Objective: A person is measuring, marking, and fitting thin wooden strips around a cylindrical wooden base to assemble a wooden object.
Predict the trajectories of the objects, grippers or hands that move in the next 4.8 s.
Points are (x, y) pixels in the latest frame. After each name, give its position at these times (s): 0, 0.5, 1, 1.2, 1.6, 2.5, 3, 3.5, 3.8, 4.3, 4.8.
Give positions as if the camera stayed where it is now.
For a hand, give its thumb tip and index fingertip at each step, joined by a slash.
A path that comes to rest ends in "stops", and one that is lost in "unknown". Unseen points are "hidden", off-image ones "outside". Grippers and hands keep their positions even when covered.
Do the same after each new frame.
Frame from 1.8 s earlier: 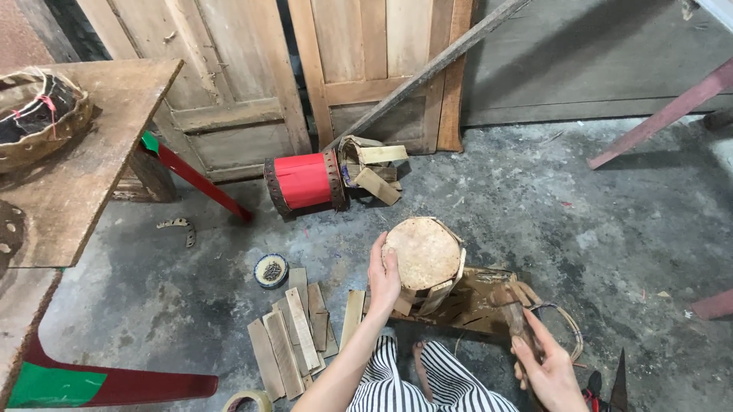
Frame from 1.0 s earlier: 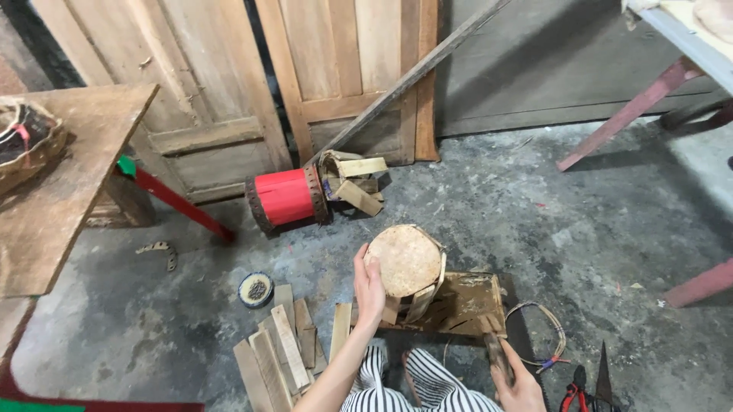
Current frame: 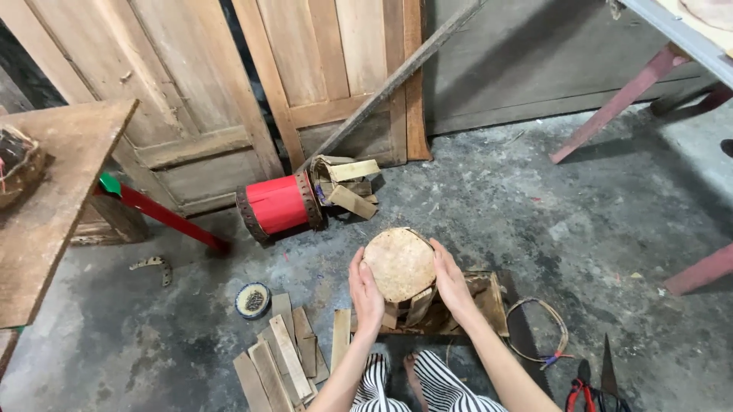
left hand: (360, 265)/(363, 248) (367, 267)/(364, 250) (366, 265)/(363, 249) (366, 264)/(365, 249) (371, 265)/(364, 250) (372, 237)/(367, 220) (397, 238)/(404, 226) (399, 238)/(407, 225) (398, 239)/(407, 226) stops
right hand: (435, 254)/(430, 241) (431, 266)/(429, 242) (435, 260)/(436, 256) (434, 261)/(437, 258) (434, 260)/(435, 258) (434, 243)/(436, 230) (408, 250)/(406, 226) (408, 250)/(410, 223) (408, 249)/(409, 228) (409, 247)/(409, 228) (417, 241)/(408, 229)

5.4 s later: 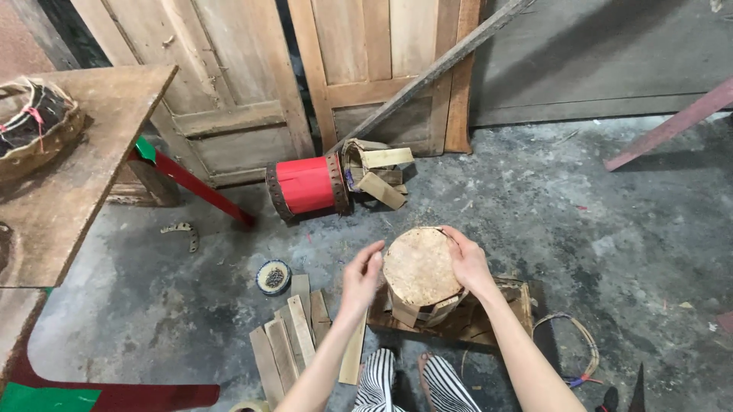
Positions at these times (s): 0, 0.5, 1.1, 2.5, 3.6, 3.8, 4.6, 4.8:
left hand: (380, 257)/(386, 243) (394, 262)/(389, 243) (395, 263)/(389, 243) (382, 269)/(381, 244) (403, 292)/(387, 278) (414, 311)/(407, 288) (410, 310)/(414, 294) (410, 310)/(414, 293)
right hand: (451, 243)/(440, 229) (452, 241)/(441, 227) (453, 243)/(441, 228) (489, 330)/(493, 313) (460, 288)/(475, 266) (463, 289)/(474, 264) (464, 277)/(469, 263) (465, 270)/(470, 262)

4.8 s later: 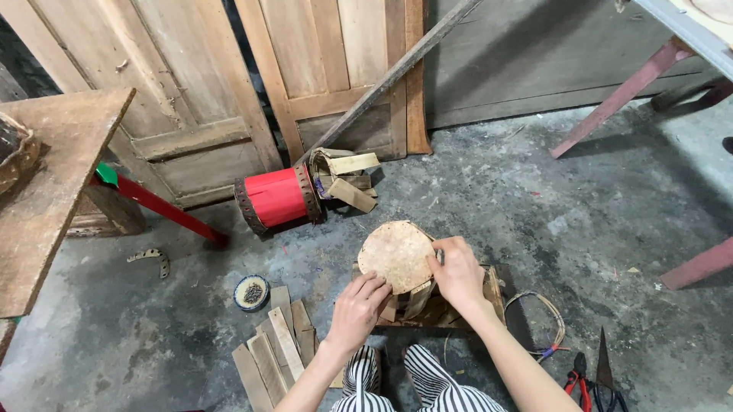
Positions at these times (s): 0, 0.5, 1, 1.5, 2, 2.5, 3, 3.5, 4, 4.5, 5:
left hand: (385, 300)/(387, 284) (393, 294)/(389, 278) (421, 234)/(429, 231) (422, 235)/(431, 234) (423, 234)/(429, 233) (422, 234)/(428, 233) (423, 234)/(431, 225) (350, 252)/(358, 243) (363, 257)/(363, 248) (361, 254)/(367, 250) (356, 257)/(363, 247)
right hand: (432, 258)/(436, 250) (434, 253)/(437, 251) (434, 254)/(438, 252) (434, 254)/(439, 252) (434, 252)/(439, 250) (435, 252)/(439, 244) (423, 252)/(430, 235) stops

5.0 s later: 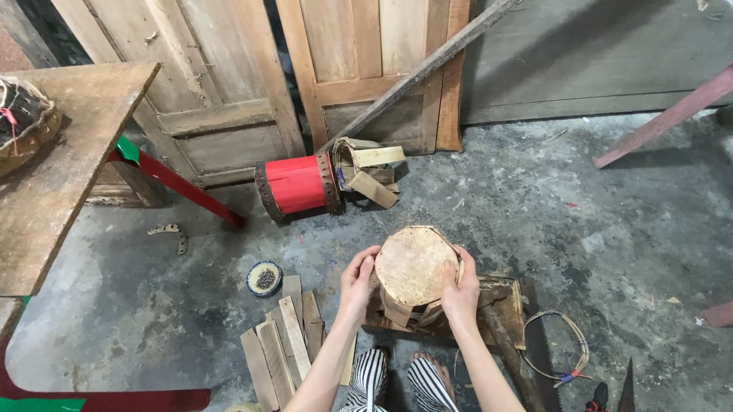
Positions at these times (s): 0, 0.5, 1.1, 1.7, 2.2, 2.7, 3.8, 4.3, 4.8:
left hand: (372, 259)/(380, 248) (373, 272)/(376, 254) (387, 278)/(379, 254) (391, 278)/(377, 254) (391, 275)/(377, 252) (390, 272)/(376, 247) (395, 263)/(390, 237) stops
right hand: (445, 264)/(454, 247) (448, 266)/(455, 248) (449, 266)/(456, 247) (445, 267)/(455, 247) (440, 267)/(454, 247) (446, 263)/(457, 246) (521, 401)/(534, 398) stops

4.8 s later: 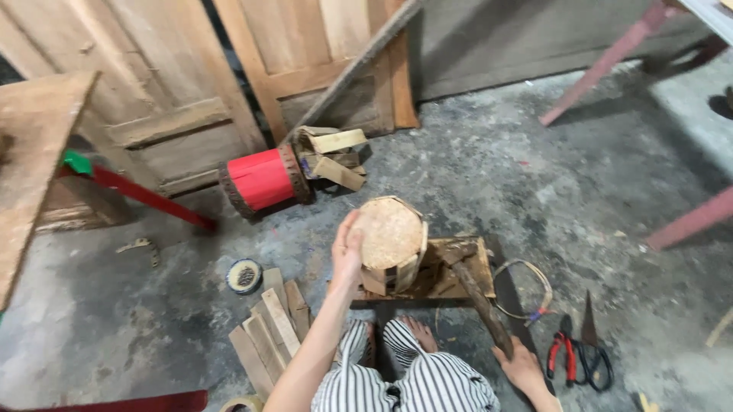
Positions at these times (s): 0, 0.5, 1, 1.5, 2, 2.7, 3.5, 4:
red-handled pliers: (562, 344) (562, 344) (560, 343) (578, 290) (382, 210) (356, 210) (351, 218) (357, 215)
right hand: (495, 351)/(506, 343) (541, 367)/(552, 375) (543, 368)/(582, 363) (578, 309)/(575, 306) (412, 195)/(405, 187) (377, 190)/(378, 181) (364, 195)/(378, 193) (383, 205)/(392, 204)

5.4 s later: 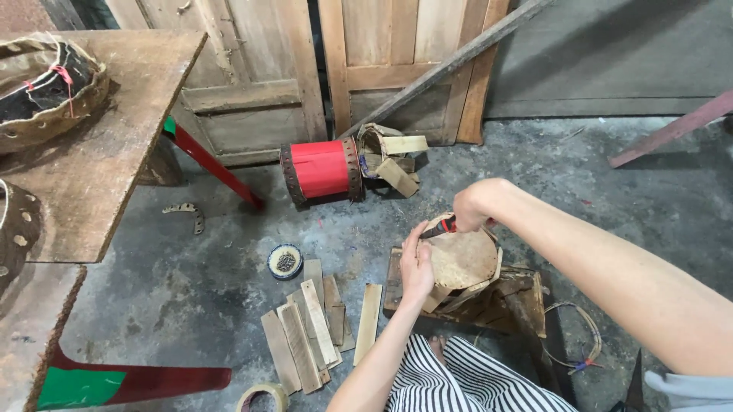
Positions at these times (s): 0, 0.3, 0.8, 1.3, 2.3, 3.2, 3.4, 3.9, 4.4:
red-handled pliers: (444, 225) (434, 222) (458, 202) (478, 247) hidden outside outside hidden hidden
left hand: (426, 246)/(428, 221) (424, 247)/(423, 220) (422, 246)/(425, 223) (415, 247)/(416, 225) (396, 249)/(399, 250) (403, 247)/(401, 245) (452, 251)/(450, 245) (493, 238)/(497, 231) (481, 238)/(482, 233)
right hand: (470, 230)/(476, 228) (448, 202)/(449, 202) (484, 202)/(492, 204) (514, 261)/(507, 238) unknown

